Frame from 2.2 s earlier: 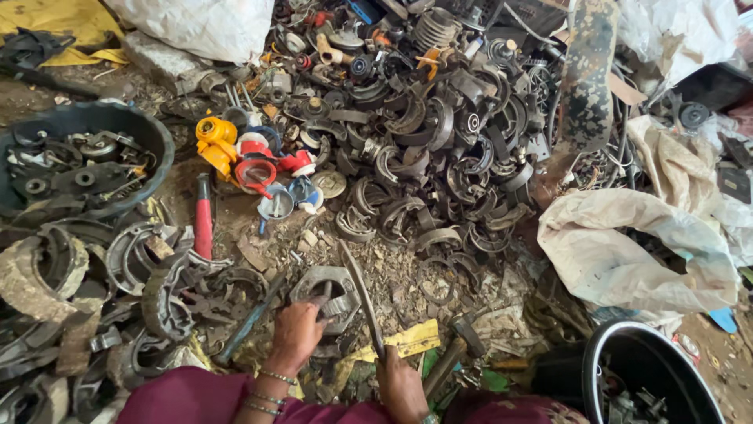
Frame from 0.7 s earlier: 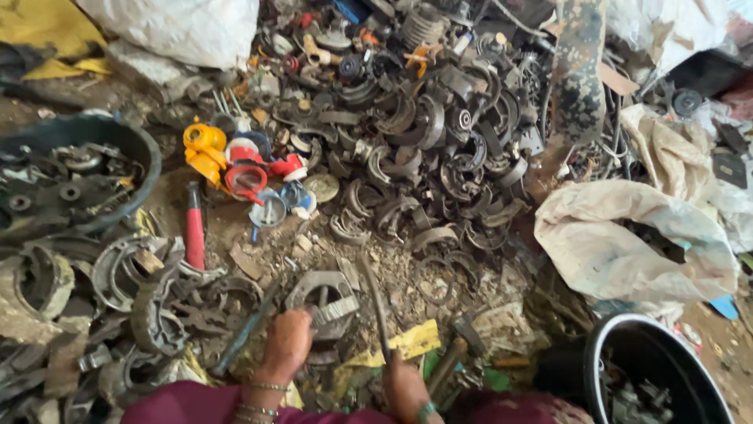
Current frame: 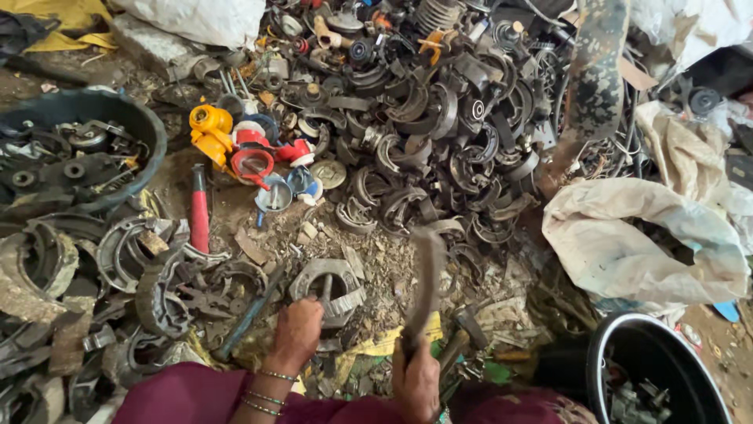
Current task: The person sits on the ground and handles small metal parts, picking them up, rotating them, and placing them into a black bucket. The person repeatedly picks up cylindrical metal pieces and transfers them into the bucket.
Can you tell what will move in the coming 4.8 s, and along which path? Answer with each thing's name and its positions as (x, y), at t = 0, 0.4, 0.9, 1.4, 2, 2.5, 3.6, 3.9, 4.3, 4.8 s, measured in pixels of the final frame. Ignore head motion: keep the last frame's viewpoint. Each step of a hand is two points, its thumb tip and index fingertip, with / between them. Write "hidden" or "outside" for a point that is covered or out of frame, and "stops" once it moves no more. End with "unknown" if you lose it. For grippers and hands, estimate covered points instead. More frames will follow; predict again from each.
curved machete blade with dark handle: (424, 300) (411, 276) (400, 281) (408, 275) (419, 298) (402, 305) (431, 328) (430, 323) (431, 323) (423, 322)
curved silver brake shoe: (339, 306) (334, 299) (335, 301) (333, 298) (333, 296) (334, 296) (306, 300) (272, 307) outside hidden
left hand: (315, 311)/(316, 316) (313, 309)/(312, 315) (314, 314)/(315, 318) (309, 311)/(310, 317) (309, 308)/(311, 313) (306, 303)/(308, 308) (305, 313)/(290, 309) (273, 323)/(266, 317) outside outside
right hand: (399, 345)/(405, 341) (404, 340)/(414, 331) (397, 342)/(408, 337) (401, 341)/(410, 336) (397, 337)/(406, 336) (387, 335)/(398, 338) (394, 318)/(398, 306) (389, 314)/(388, 306) (389, 317)/(388, 308) (386, 320)/(385, 311)

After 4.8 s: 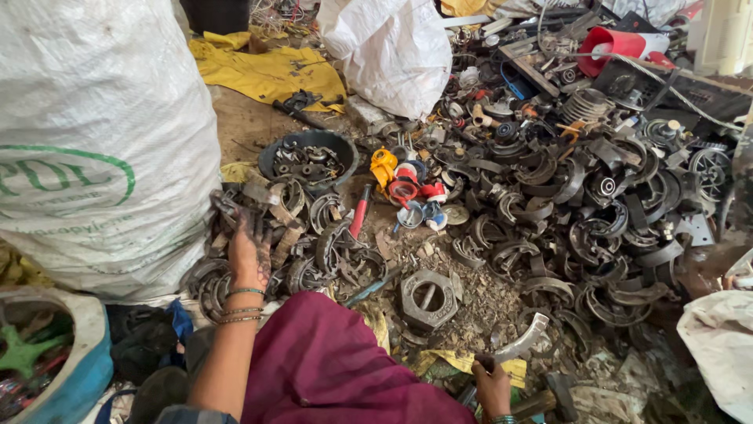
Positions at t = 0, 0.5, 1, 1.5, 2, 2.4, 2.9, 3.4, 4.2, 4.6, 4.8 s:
dark brake lining strip: hidden hidden hidden hidden hidden hidden (519, 321) (466, 336) (421, 340) stops
left hand: (240, 217)/(247, 208) (290, 222)/(286, 219) (442, 272)/(437, 257) (431, 288)/(426, 274) stops
right hand: (474, 356)/(476, 351) (468, 367)/(472, 363) (464, 382)/(469, 377) (448, 391)/(454, 378) (497, 349)/(503, 339) (508, 350)/(513, 328) (520, 341)/(518, 335) (482, 349)/(483, 343) (482, 351)/(485, 343) (592, 367)/(610, 378) (586, 376)/(587, 365)

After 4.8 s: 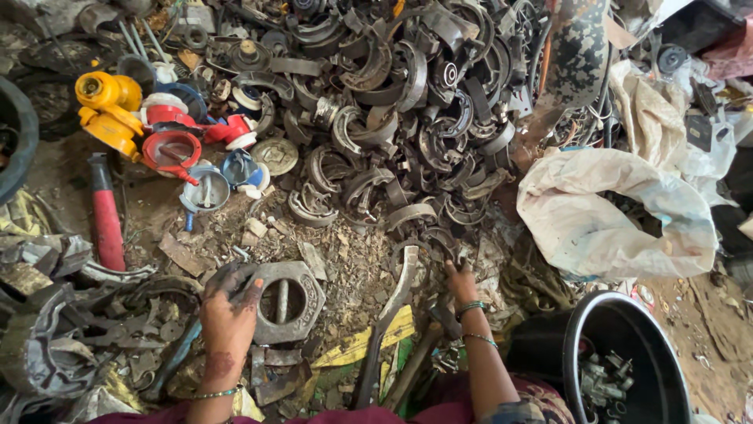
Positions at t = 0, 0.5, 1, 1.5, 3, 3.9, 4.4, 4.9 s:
thin dark curved brake shoe: (441, 243) (445, 249) (442, 249) (404, 289) (355, 336) (366, 265) stops
cylindrical metal piston: hidden hidden hidden hidden hidden hidden (362, 208) (370, 331)
left hand: (259, 282)/(250, 268) (263, 282)/(253, 267) (262, 282)/(252, 267) (323, 321)/(320, 287) (345, 356)/(362, 322) (321, 298)/(307, 269) (315, 291)/(302, 270) (360, 377)/(347, 313)
right hand: (444, 267)/(442, 255) (467, 259)/(460, 259) (455, 251)/(456, 257) (426, 305)/(429, 286) (373, 323)/(359, 326) (326, 131)/(329, 93) (381, 224)/(374, 215) (394, 313)/(363, 320)

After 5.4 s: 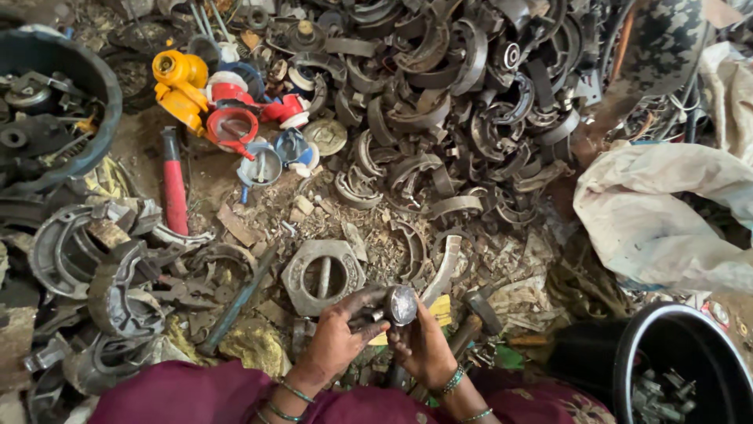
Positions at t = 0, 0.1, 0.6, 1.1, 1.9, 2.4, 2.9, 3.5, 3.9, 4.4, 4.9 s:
cylindrical metal piston: (400, 307) (398, 304) (399, 303) (403, 313) (384, 310) (386, 294) (389, 292) (402, 280) (362, 292) (366, 294) (361, 303)
left hand: (388, 325)/(381, 295) (383, 318)/(373, 298) (375, 311)/(379, 299) (391, 328)/(392, 291) (329, 274)/(330, 262) (368, 305)/(363, 269) (377, 318)/(376, 263) (315, 259)/(308, 246) (316, 264)/(311, 250) (320, 265)/(314, 255) (318, 272)/(313, 260)
right hand: (418, 296)/(393, 310) (419, 294)/(386, 306) (419, 294)/(404, 291) (421, 301)/(395, 308) (383, 317)/(389, 291) (387, 305)/(402, 286) (382, 316)/(402, 270) (391, 298)/(416, 261) (355, 305)/(371, 269) (356, 307)/(376, 272) (355, 321)/(371, 285)

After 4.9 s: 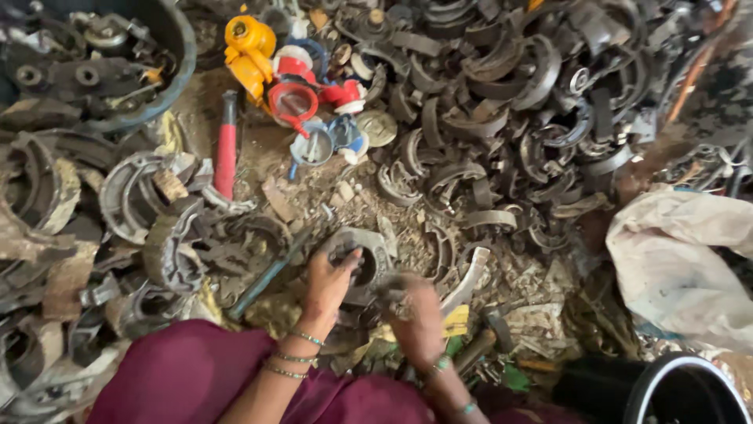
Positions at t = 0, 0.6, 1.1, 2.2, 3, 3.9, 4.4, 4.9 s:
cylindrical metal piston: (398, 294) (408, 291) (405, 295) (421, 276) (421, 283) (425, 283) (421, 286) (414, 304)
left hand: (359, 255)/(355, 242) (361, 259)/(358, 249) (364, 252)/(362, 245) (409, 294)/(400, 285) (419, 303)/(404, 305) (411, 303)/(409, 296) (410, 300)/(414, 290) (403, 303)/(418, 282)
right hand: (387, 310)/(413, 279) (386, 309)/(409, 284) (389, 304)/(418, 276) (431, 281)/(424, 267) (435, 286)/(426, 276) (429, 298)/(430, 270) (412, 313)/(439, 271) (401, 328)/(439, 281)

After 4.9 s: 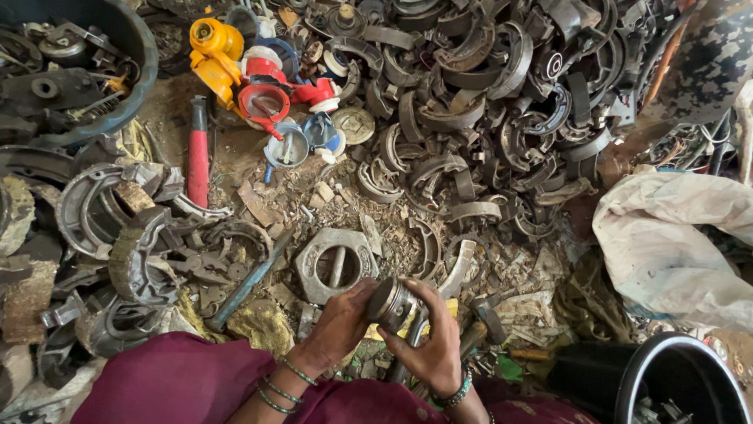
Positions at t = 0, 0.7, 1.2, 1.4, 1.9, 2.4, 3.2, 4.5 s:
cylindrical metal piston: (392, 305) (396, 283) (398, 283) (387, 289) (370, 297) (401, 294) (369, 304) (600, 313)
left hand: (381, 305)/(395, 282) (350, 271)/(349, 247) (342, 259)/(334, 238) (342, 260)/(332, 239) (342, 261)/(332, 239) (338, 256)/(329, 236) (337, 255)/(326, 237) (400, 322)/(408, 310)
right hand: (380, 331)/(414, 280) (415, 278)/(397, 276) (393, 294)/(413, 272) (367, 303)/(391, 272) (361, 308)/(388, 270) (368, 309)/(404, 277) (361, 312)/(387, 275) (632, 319)/(602, 298)

